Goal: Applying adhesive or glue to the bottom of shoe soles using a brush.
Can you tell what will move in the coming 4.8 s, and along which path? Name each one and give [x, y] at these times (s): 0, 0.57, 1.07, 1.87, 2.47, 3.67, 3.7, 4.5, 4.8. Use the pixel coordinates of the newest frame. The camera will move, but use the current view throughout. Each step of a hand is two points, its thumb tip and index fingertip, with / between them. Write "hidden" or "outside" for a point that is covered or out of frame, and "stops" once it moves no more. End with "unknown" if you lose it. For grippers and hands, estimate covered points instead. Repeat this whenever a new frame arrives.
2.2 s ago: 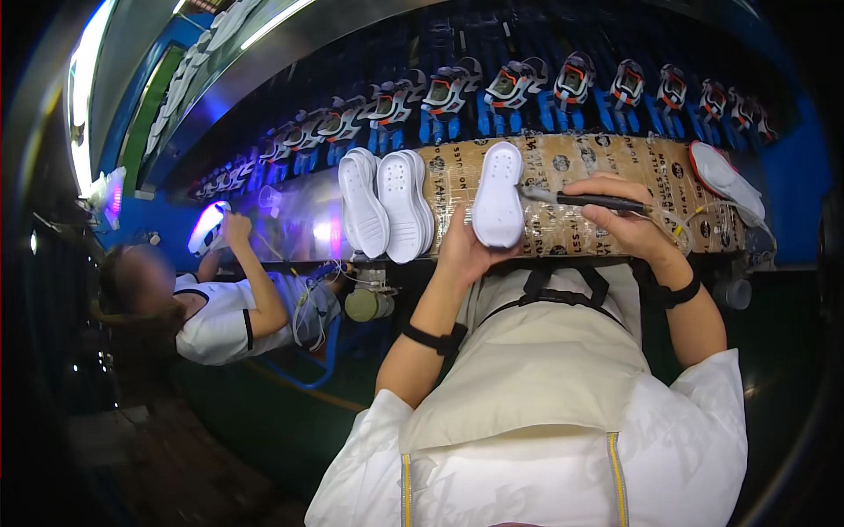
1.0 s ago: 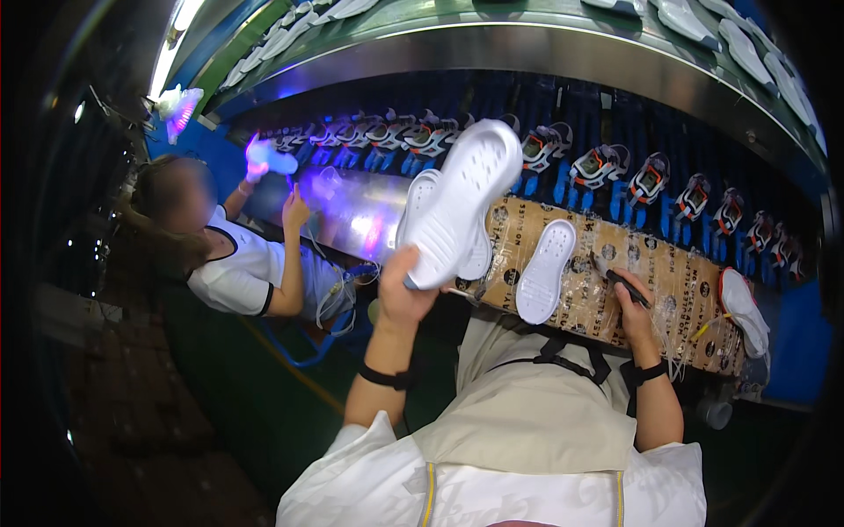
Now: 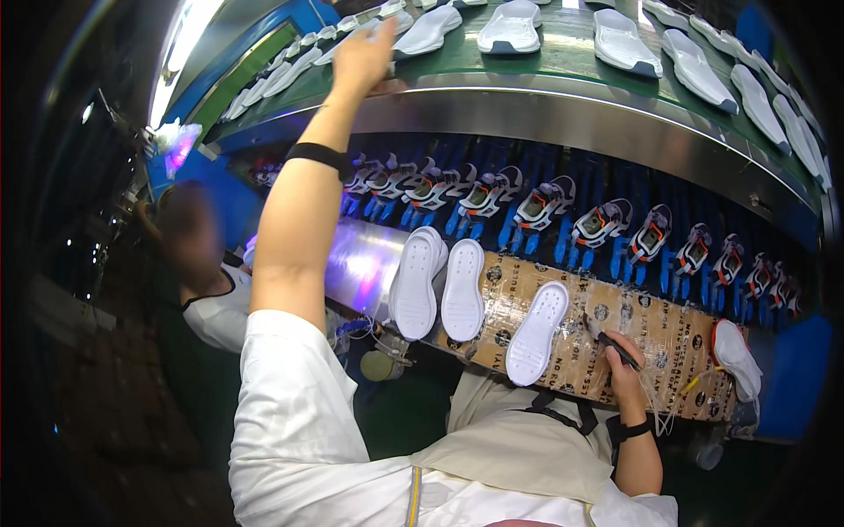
black-handled glue brush with tube: [613, 345] [613, 347] [626, 340] [565, 337] [575, 332] [535, 385] [538, 398] [545, 385] [545, 394]
white shoe sole: [366, 38] [365, 39] [416, 250] [513, 358] [525, 359] [474, 315] [473, 313] [541, 321] [541, 329]
left hand: [396, 29]/[368, 37] [334, 54]/[328, 63] [340, 229]/[346, 222] [471, 314]/[532, 311] [480, 308]/[537, 304] [423, 271]/[495, 270] [422, 267]/[496, 266] [563, 259]/[580, 288] [576, 274]/[573, 307]
right hand: [609, 349]/[608, 337] [608, 352]/[609, 336] [617, 339]/[618, 326] [557, 340]/[550, 324] [557, 350]/[552, 329] [526, 414]/[515, 390] [525, 418]/[512, 395] [540, 400]/[523, 381] [541, 405]/[520, 390]

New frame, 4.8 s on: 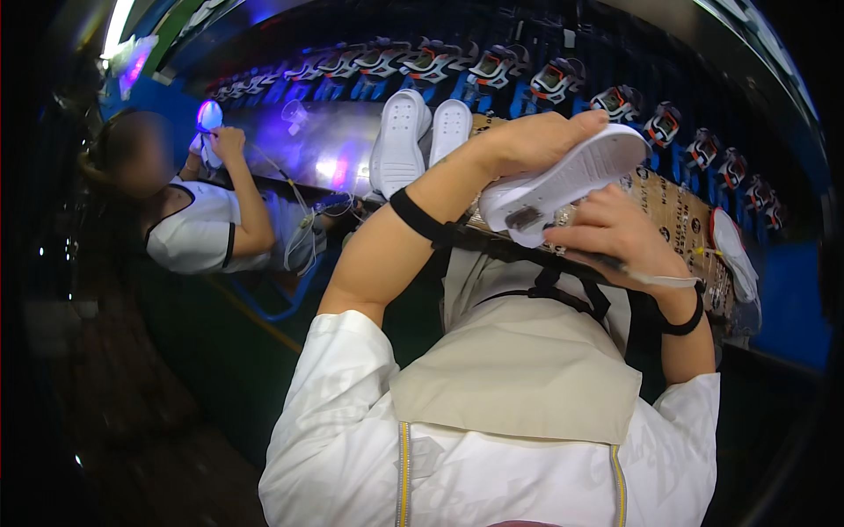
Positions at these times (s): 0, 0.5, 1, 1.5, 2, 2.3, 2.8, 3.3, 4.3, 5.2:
black-handled glue brush with tube: [580, 246] [600, 234] [598, 198] [558, 180] [541, 244] [584, 155] [547, 197] [554, 201] [579, 275] [635, 157]
white shoe sole: [564, 177] [491, 119] [466, 197] [482, 188] [499, 165] [516, 177] [508, 176] [497, 159] [530, 122] [547, 192]
left hand: [601, 114]/[590, 161] [448, 64]/[517, 79] [418, 173]/[467, 183] [453, 186]/[493, 180] [466, 171]/[514, 159] [480, 180]/[530, 167] [474, 176]/[517, 158] [458, 161]/[503, 140] [474, 110]/[550, 113] [523, 169]/[575, 184]
right hand: [575, 262]/[555, 240] [588, 245]/[579, 220] [590, 199]/[582, 188] [547, 181]/[539, 173] [535, 246]/[528, 226] [566, 162]/[564, 139] [539, 195]/[532, 167] [536, 217]/[531, 188] [567, 289]/[553, 267] [612, 167]/[606, 153]

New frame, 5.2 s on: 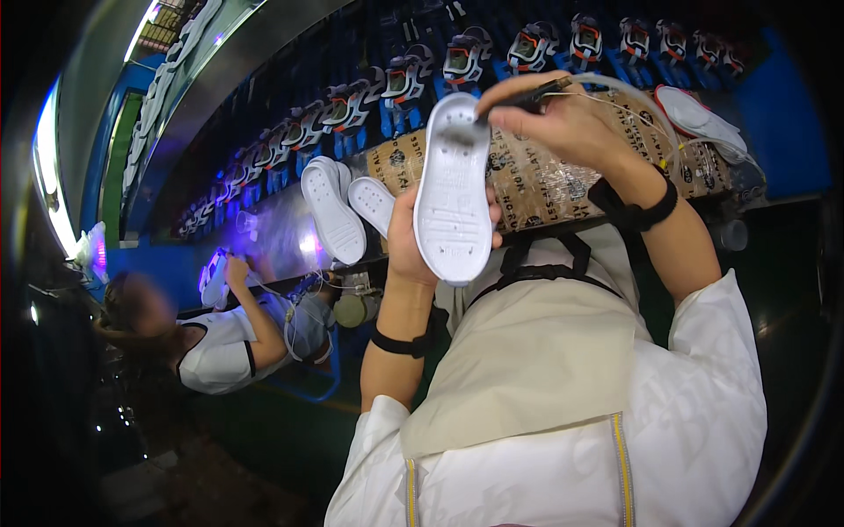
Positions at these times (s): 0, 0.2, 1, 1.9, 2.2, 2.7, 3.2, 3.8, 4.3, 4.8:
black-handled glue brush with tube: [514, 103] [491, 158] [457, 172] [513, 213] [546, 140] [553, 155] [551, 156] [550, 157] stops
white shoe sole: [376, 208] [376, 208] [376, 208] [376, 208] [376, 208] [373, 217] [379, 216] [382, 219] [190, 66] outside
left hand: [420, 181]/[477, 164] [413, 181]/[463, 158] [420, 169]/[453, 159] [406, 180]/[452, 156] [435, 179]/[451, 171] [397, 233]/[380, 237] [385, 241]/[383, 240] [387, 257]/[388, 243] [163, 130]/[183, 109] [180, 46]/[181, 61]
right hand: [494, 130]/[485, 118] [488, 166]/[472, 148] [461, 192]/[427, 155] [503, 225]/[472, 200] [541, 142]/[524, 131] [551, 158]/[542, 146] [546, 157]/[538, 147] [545, 158]/[537, 148] [542, 161]/[535, 152] [542, 165]/[536, 152]

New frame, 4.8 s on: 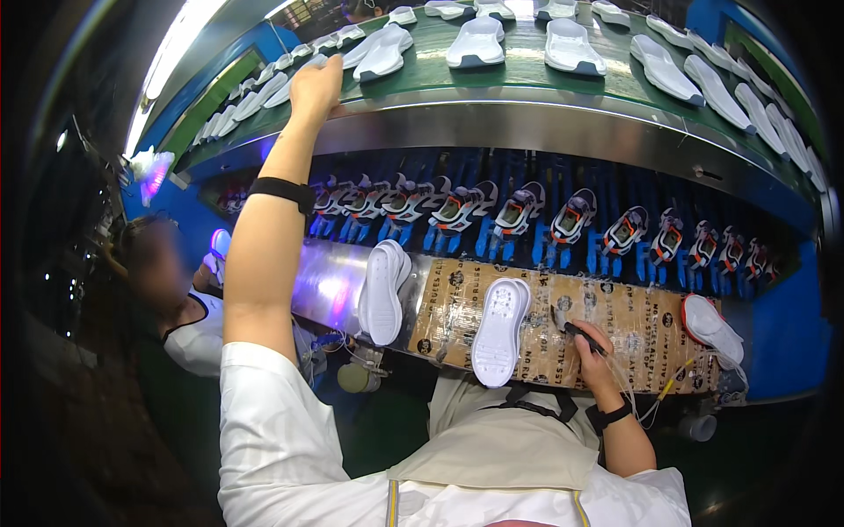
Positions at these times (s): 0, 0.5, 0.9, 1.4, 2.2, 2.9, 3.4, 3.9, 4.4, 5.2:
black-handled glue brush with tube: [582, 335] [583, 336] [583, 337] [602, 320] [516, 328] [507, 318] [481, 360] [462, 392] [459, 383] [466, 382]
white shoe sole: hidden hidden [310, 73] [327, 187] [471, 359] [472, 351] [447, 342] [403, 319] [387, 289] [445, 298]
left hand: [342, 58]/[331, 70] [355, 31]/[351, 53] [331, 62]/[331, 71] [269, 190]/[261, 178] [423, 324]/[479, 312] [421, 320]/[473, 307] [401, 318]/[450, 298] [355, 293]/[415, 283] [329, 256]/[414, 250] [451, 240]/[472, 262]
right hand: [578, 337]/[577, 324] [580, 338]/[579, 325] [579, 340]/[579, 324] [598, 320]/[596, 308] [501, 329]/[496, 320] [494, 335]/[487, 314] [476, 370]/[461, 352] [458, 403]/[441, 384] [459, 385]/[441, 363] [467, 384]/[442, 374]

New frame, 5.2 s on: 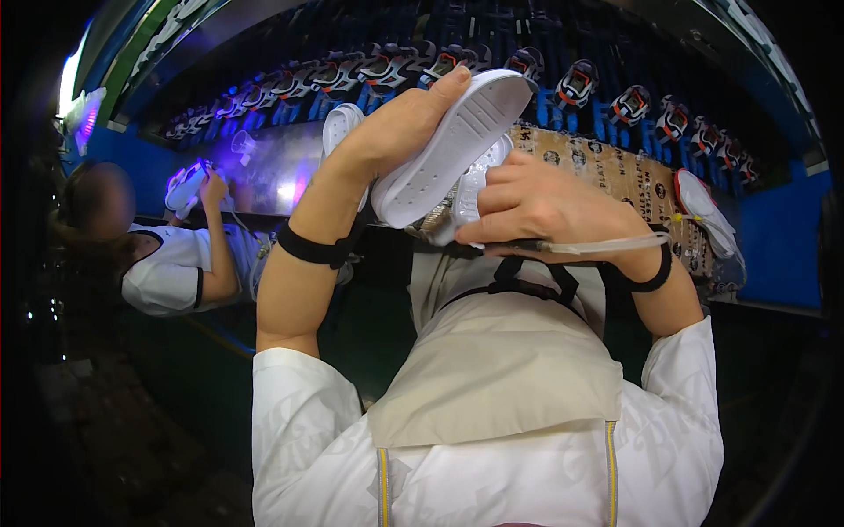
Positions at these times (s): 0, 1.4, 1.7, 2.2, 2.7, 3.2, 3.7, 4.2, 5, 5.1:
black-handled glue brush with tube: [498, 242] [466, 168] [478, 249] [462, 162] [449, 222] [471, 233] [481, 222] [511, 202] [560, 191] [560, 192]
white shoe sole: [451, 148] [422, 195] [417, 186] [425, 189] [397, 154] [365, 127] [413, 110] [411, 156] [395, 188] [395, 188]
white shoe sole: [340, 132] [340, 132] [340, 132] [340, 132] [340, 132] [340, 132] [340, 132] [340, 132] [342, 150] [342, 151]
left hand: [460, 75]/[478, 108] [391, 225]/[435, 186] [379, 195]/[436, 177] [395, 193]/[442, 168] [373, 173]/[423, 142] [321, 155]/[383, 102] [351, 122]/[428, 106] [378, 146]/[421, 144] [338, 180]/[305, 183] [338, 180]/[306, 181]
right hand: [498, 245]/[468, 236] [453, 173]/[448, 156] [472, 262]/[459, 250] [456, 177]/[440, 147] [447, 244]/[423, 222] [460, 240]/[444, 219] [479, 233]/[454, 216] [507, 219]/[490, 198] [558, 194]/[553, 182] [558, 196]/[553, 183]

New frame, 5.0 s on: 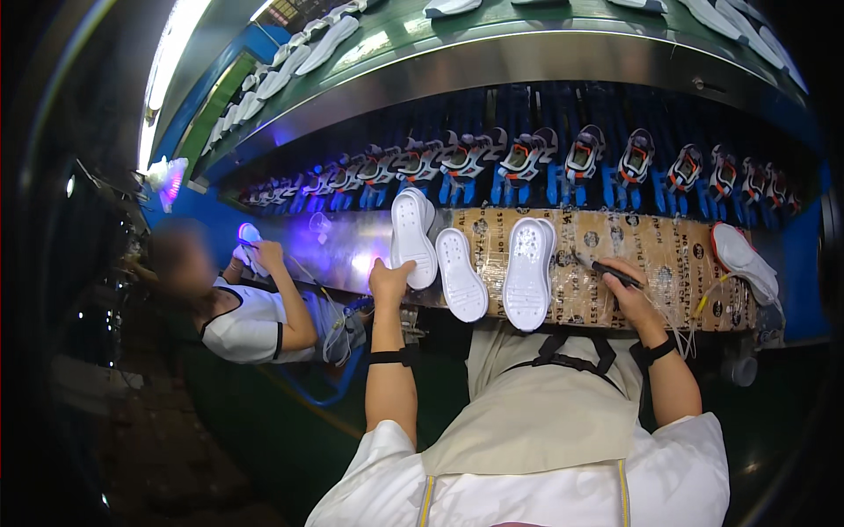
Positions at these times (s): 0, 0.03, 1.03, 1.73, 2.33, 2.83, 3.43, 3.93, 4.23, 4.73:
white shoe sole: [413, 238] [413, 239] [352, 18] [363, 21] [363, 21] [381, 8] hidden hidden hidden hidden
white shoe sole: [426, 227] [426, 227] [426, 227] [426, 227] [426, 227] [426, 227] [426, 227] [403, 241] [364, 217] hidden
left hand: [411, 264]/[381, 264] [410, 264]/[382, 262] [313, 34]/[331, 53] [329, 60]/[309, 62] [243, 113]/[231, 122] [379, 9]/[367, 3] [320, 101]/[307, 92] [424, 259]/[386, 244] [392, 237]/[346, 223] [287, 73]/[270, 78]
right hand: [607, 275]/[603, 263] [606, 276]/[602, 264] [599, 283]/[596, 267] [603, 284]/[601, 271] [608, 291]/[610, 281] [606, 285]/[603, 274] [610, 276]/[608, 265] stops

